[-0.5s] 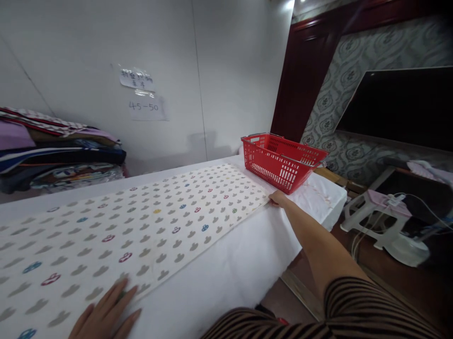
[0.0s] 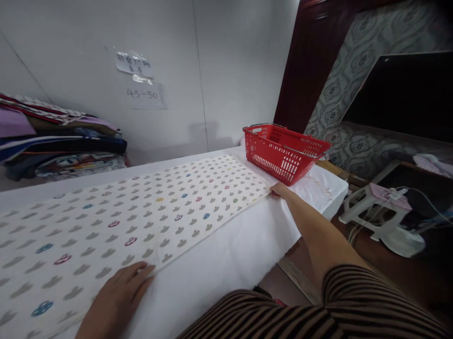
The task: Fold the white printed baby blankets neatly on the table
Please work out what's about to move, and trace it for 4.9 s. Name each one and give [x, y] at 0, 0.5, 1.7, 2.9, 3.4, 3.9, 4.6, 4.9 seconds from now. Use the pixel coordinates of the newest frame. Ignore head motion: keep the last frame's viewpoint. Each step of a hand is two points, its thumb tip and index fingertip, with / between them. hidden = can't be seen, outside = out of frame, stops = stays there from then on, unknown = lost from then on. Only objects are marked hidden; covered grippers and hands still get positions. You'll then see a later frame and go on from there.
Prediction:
white mushroom-print baby blanket: [138, 212] [141, 212] [130, 218] [130, 218] [131, 216] [129, 216] [133, 213] [134, 211]
left hand: [150, 280]/[152, 269] [153, 275]/[156, 268] [187, 246]/[194, 245] [199, 244]/[202, 242] [217, 228]/[220, 231] [219, 230]/[220, 234] [221, 226]/[223, 228] [221, 227]/[224, 229]

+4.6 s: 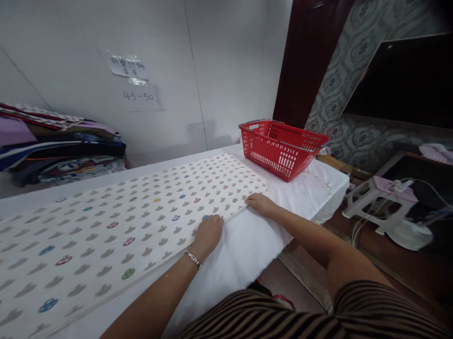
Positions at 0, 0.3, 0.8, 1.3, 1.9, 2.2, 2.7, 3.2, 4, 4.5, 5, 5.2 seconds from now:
white mushroom-print baby blanket: [131, 215] [132, 213] [133, 212] [132, 212] [128, 214] [127, 217] [131, 224] [140, 225] [136, 226] [138, 226] [138, 231] [135, 230]
left hand: [218, 224]/[221, 226] [218, 225]/[221, 227] [218, 226]/[221, 227] [219, 225]/[222, 227] [217, 226]/[222, 227] [220, 229]/[225, 229] [225, 232]/[228, 232] [220, 238]/[221, 236] [165, 266]/[172, 263] [140, 280]/[151, 274] [125, 297]/[132, 291] [95, 314]/[108, 306]
right hand: [250, 204]/[245, 204] [266, 195]/[261, 195] stops

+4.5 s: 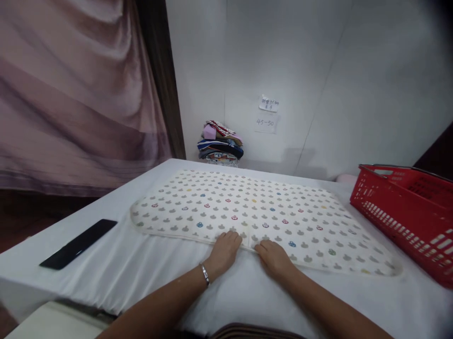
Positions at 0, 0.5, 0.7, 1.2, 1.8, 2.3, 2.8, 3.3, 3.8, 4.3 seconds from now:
left hand: [235, 244]/[240, 246] [226, 247]/[229, 247] [213, 243]/[217, 244] [200, 246]/[205, 245] [175, 236]/[180, 237] [173, 238]/[178, 238] [171, 237]/[174, 240] [165, 241]/[173, 239] [157, 241]/[160, 243] [148, 240]/[152, 242]
right hand: [261, 253]/[258, 254] [249, 254]/[246, 255] [247, 254]/[244, 255] [237, 252]/[235, 253] [225, 251]/[224, 251] [223, 251]/[222, 252] [221, 251]/[218, 249] [211, 252]/[212, 253] [201, 251]/[200, 253] [195, 251]/[193, 254]

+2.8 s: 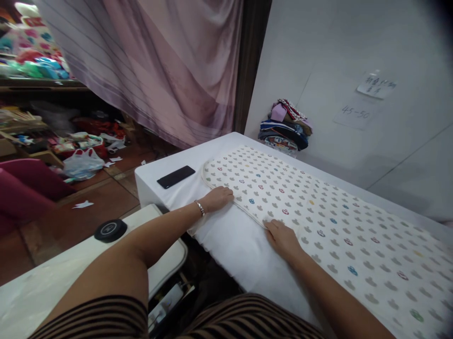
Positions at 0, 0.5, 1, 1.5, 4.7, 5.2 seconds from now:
white mushroom-print baby blanket: [299, 201] [300, 207] [300, 203] [297, 200] [313, 215] [298, 201]
left hand: [229, 198]/[230, 201] [224, 199]/[229, 200] [219, 196]/[220, 198] [212, 192]/[214, 195] [202, 161]/[198, 160] [204, 170]/[201, 167]
right hand: [268, 231]/[264, 227] [259, 227]/[258, 228] [251, 222]/[249, 222] [245, 219]/[243, 220] [237, 212]/[234, 214] [235, 211]/[232, 214]

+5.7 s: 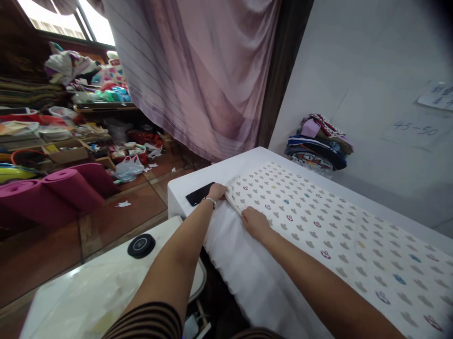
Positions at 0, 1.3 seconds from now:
right hand: [244, 217]/[244, 220] [229, 201]/[227, 203]

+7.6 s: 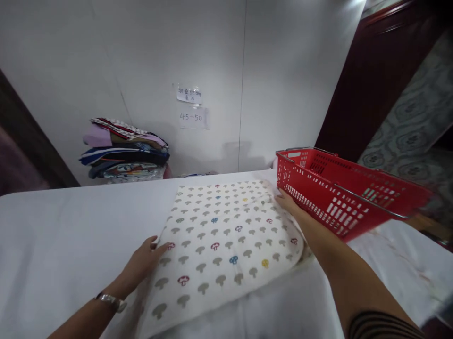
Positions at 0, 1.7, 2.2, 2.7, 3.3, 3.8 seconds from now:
white mushroom-print baby blanket: [228, 234] [226, 236] [229, 235] [185, 273] [179, 267] [200, 265]
left hand: [169, 241]/[158, 237] [163, 286]/[159, 269] [161, 293]/[157, 266] [101, 277]/[101, 266] outside/[247, 338] outside/[196, 337]
right hand: [275, 197]/[277, 189] [306, 239]/[311, 243] [308, 240]/[311, 241] outside/[249, 335] [259, 320]/[248, 318] outside/[261, 313]

